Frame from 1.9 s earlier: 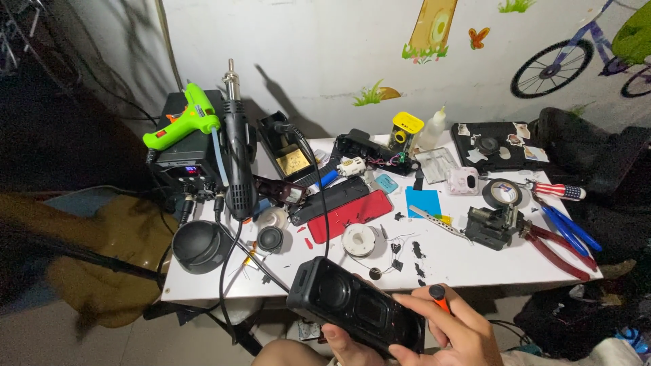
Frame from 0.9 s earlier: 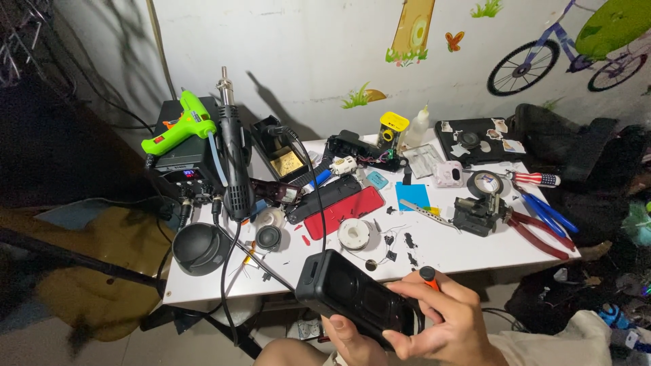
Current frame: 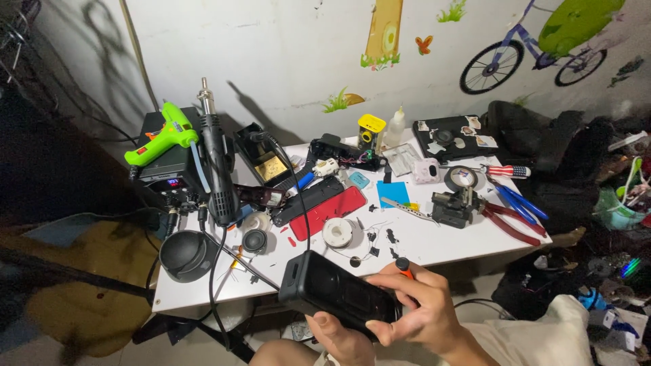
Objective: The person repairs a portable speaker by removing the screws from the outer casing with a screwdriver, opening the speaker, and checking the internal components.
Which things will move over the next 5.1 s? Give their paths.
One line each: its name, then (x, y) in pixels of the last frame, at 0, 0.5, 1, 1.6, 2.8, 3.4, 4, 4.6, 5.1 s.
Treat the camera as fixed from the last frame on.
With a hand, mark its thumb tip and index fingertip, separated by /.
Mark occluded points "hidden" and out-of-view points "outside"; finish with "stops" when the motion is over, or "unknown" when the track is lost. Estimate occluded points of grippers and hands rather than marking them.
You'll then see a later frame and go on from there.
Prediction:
black portable speaker: (340, 297) (373, 302) outside outside outside outside outside outside outside
orange and black screwdriver: (406, 272) (441, 271) outside outside outside outside outside (526, 348) (524, 351)
left hand: (320, 314)/(318, 276) (351, 326)/(319, 267) outside/(402, 363) outside/(416, 360) outside/(418, 360) outside/(417, 364) outside/(451, 341) outside outside
right hand: (364, 331)/(371, 280) (408, 329)/(403, 283) outside outside/(581, 336) outside outside outside/(546, 351) outside/(484, 351) outside/(483, 354)

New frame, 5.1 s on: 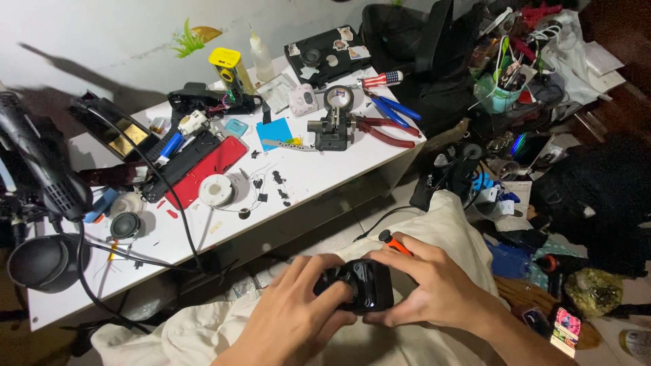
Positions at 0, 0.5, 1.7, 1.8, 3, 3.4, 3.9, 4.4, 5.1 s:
black portable speaker: (338, 288) (336, 286) (336, 298) (336, 298) (335, 301) (338, 300) (348, 293) (349, 300) (356, 306)
orange and black screwdriver: (398, 245) (389, 240) (387, 251) (387, 251) (387, 255) (390, 256) (411, 254) (429, 249) (416, 274)
left hand: (352, 310)/(341, 293) (341, 307)/(328, 297) (329, 323)/(319, 286) (327, 324)/(318, 285) (326, 329)/(320, 289) (328, 323)/(325, 283) (302, 332)/(289, 281) (303, 333)/(294, 280) (313, 345)/(296, 294)
right hand: (369, 322)/(365, 260) (367, 320)/(358, 254) (369, 320)/(357, 266) (369, 321)/(357, 267) (370, 318)/(358, 272) (371, 318)/(361, 270) (395, 314)/(386, 267) (409, 329)/(396, 246) (395, 323)/(386, 277)

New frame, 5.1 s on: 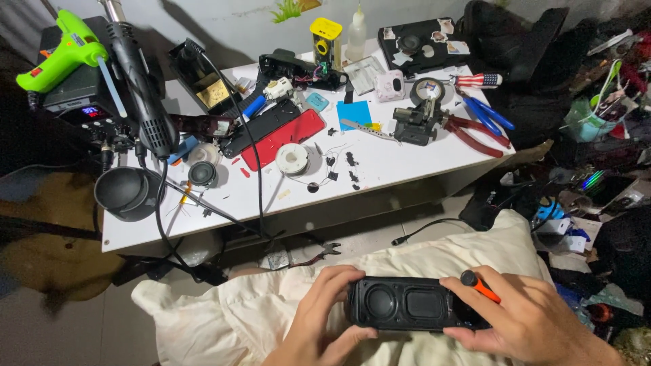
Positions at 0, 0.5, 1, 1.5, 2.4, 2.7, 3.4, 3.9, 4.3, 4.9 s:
black portable speaker: (419, 304) (415, 314) (416, 305) (412, 211) (386, 168) stops
orange and black screwdriver: (483, 288) (472, 291) (476, 290) (465, 252) (437, 159) (468, 95) (360, 93) (369, 81) (343, 102) (328, 114)
left hand: (375, 331)/(362, 277) (377, 335)/(367, 283) (368, 316)/(370, 284) (374, 243)/(356, 198) (385, 184)/(381, 183) (315, 151)/(315, 148) (316, 151)/(309, 144) (333, 136)/(332, 138) (309, 135)/(312, 134) (270, 129)/(275, 122)
right hand: (447, 331)/(449, 283) (442, 335)/(437, 291) (476, 297)/(443, 284) (568, 223)/(553, 209) (426, 168)/(468, 104) (459, 85)/(467, 53) (361, 119)/(362, 116) (362, 108)/(354, 105) (344, 131)/(337, 134) (341, 139)/(337, 140)

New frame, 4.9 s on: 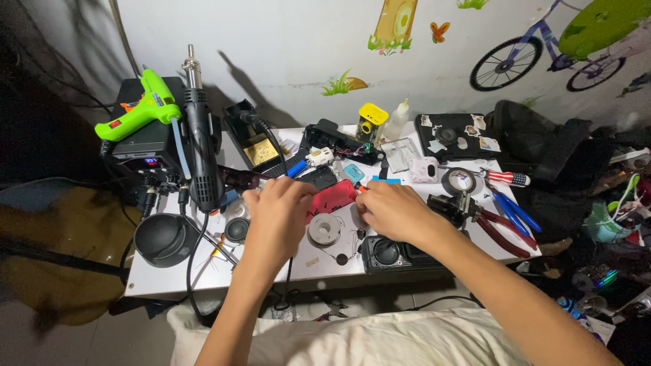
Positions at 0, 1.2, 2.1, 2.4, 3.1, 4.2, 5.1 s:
orange and black screwdriver: (361, 189) (491, 131) (513, 65) (515, 66) (515, 91) (502, 118) (497, 126)
black tool case with stickers: (457, 136) (457, 136) (460, 122) (459, 119) (455, 118) (459, 127) (457, 133)
small round black speaker driver: (446, 134) hidden (411, 191) stops
left hand: (307, 200)/(314, 195) (443, 151)/(434, 125) (403, 208)/(412, 189) (404, 212)/(410, 186) (453, 135)/(457, 128) (451, 130)/(453, 131) (456, 132)/(449, 130)
right hand: (371, 215)/(366, 214) (481, 164)/(480, 143) (495, 81)/(491, 84) (491, 75)/(492, 79) (495, 91)/(507, 88) (480, 136)/(482, 110) (471, 140)/(472, 125)

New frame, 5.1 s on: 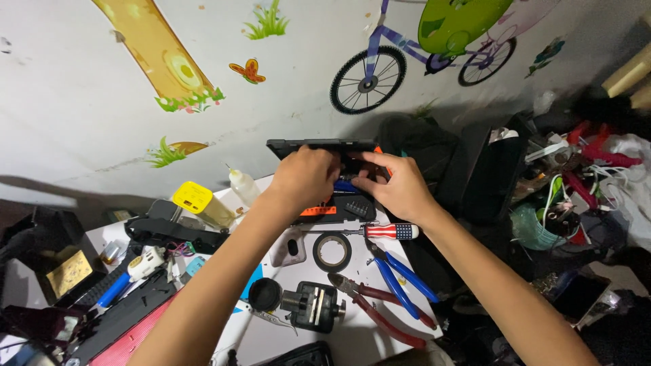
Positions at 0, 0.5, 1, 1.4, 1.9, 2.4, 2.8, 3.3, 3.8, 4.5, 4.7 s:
black portable speaker: (297, 357) (297, 357) (297, 357) (297, 357) (297, 357) (297, 357) (297, 357) outside (275, 358) outside outside
orange and black screwdriver: (378, 161) (381, 154) outside outside outside outside outside outside outside outside outside
left hand: (335, 175)/(330, 173) (320, 195)/(336, 186) outside outside outside outside outside outside outside outside outside
right hand: (353, 182)/(350, 165) (362, 184)/(357, 167) outside/(454, 313) outside outside outside outside outside outside outside outside

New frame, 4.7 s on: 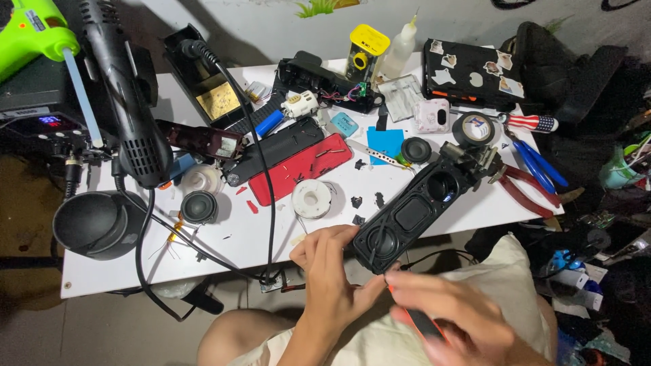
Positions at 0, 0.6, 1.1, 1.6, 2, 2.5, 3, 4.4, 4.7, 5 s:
orange and black screwdriver: (420, 318) (465, 323) (439, 280) (435, 285) (431, 304) (403, 321) (425, 330) (411, 312) (393, 333) (425, 279)
right hand: (421, 333)/(397, 299) (440, 320)/(460, 318) (408, 287)/(436, 272) (408, 290)/(452, 287) (397, 311)/(427, 304) (401, 345)/(397, 348) (418, 341)/(420, 333) (418, 328)/(403, 318) (392, 362)/(374, 341) (432, 302)/(427, 277)

